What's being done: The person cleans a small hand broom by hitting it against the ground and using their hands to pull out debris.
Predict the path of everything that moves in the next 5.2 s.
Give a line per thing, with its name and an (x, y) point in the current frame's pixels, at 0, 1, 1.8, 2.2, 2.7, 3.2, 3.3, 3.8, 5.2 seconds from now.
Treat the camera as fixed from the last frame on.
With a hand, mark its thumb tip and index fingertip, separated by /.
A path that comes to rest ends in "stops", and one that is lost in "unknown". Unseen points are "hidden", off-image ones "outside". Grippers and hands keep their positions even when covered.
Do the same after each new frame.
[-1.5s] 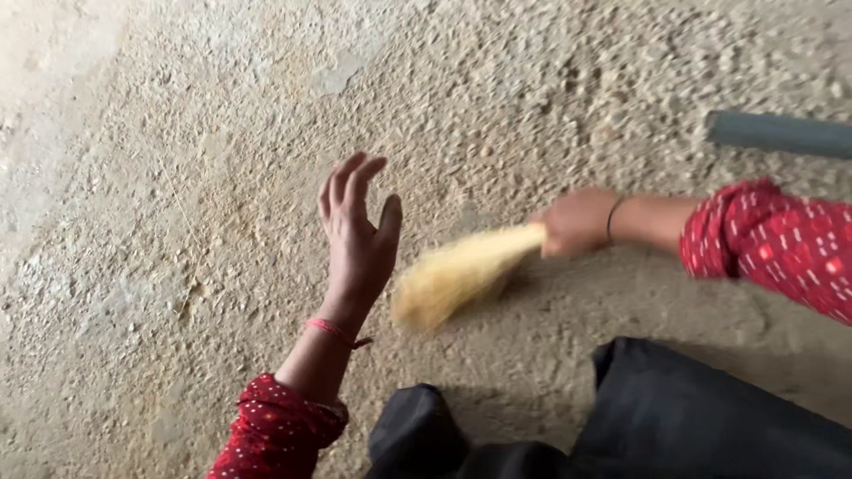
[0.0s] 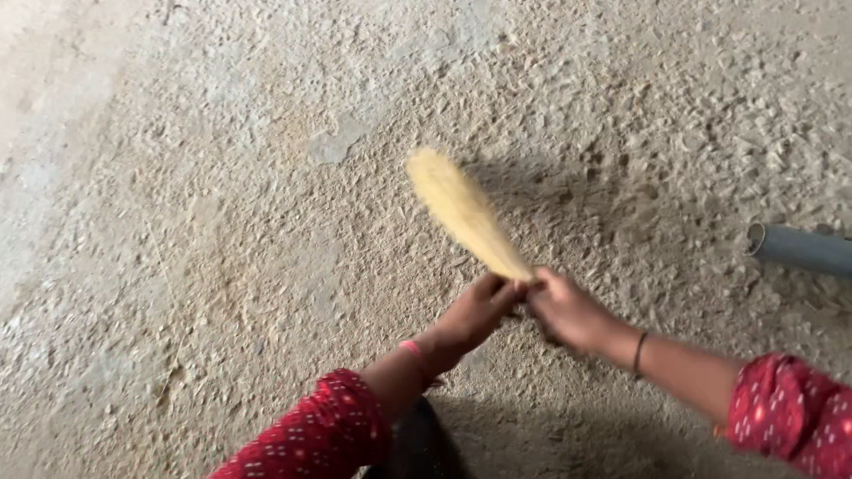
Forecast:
small straw hand broom: (469, 218) (490, 296) (424, 252) (354, 248) (259, 194) (251, 204) (216, 219) (201, 252) (188, 351)
left hand: (520, 289)/(524, 291) (429, 323)/(440, 308) (383, 297)/(391, 295) (321, 313)/(331, 278) (274, 255)/(246, 229) (166, 291)/(132, 284) (130, 300)/(94, 298) (85, 319)/(58, 327) (85, 435)/(81, 422)
right hand: (531, 291)/(527, 287) (511, 240)/(508, 235) (525, 244)/(528, 210) (378, 190)/(378, 169) (314, 258)/(334, 237) (309, 217)/(307, 209) (296, 243)/(288, 232) (280, 255)/(273, 243) (227, 301)/(231, 295)

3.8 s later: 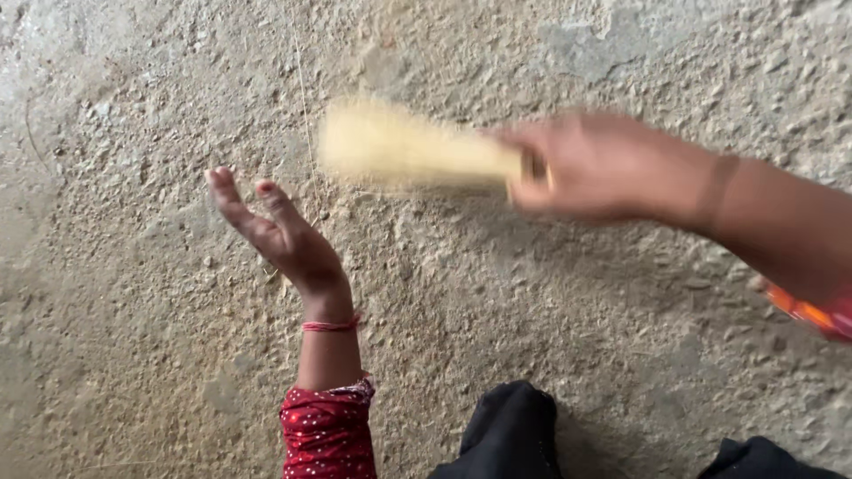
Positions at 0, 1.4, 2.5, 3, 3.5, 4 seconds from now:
small straw hand broom: (423, 149) (358, 263) (300, 275) (280, 424) (277, 328) (340, 212)
left hand: (267, 185)/(214, 172) (221, 315)/(213, 294) (252, 299)/(251, 286) (279, 298)/(283, 276) (306, 307)/(305, 285) (334, 296)/(311, 274)
right hand: (544, 205)/(515, 175) (436, 228)/(430, 216) (372, 261)/(358, 251) (354, 361)/(354, 345) (394, 262)/(383, 246) (418, 229)/(415, 203)

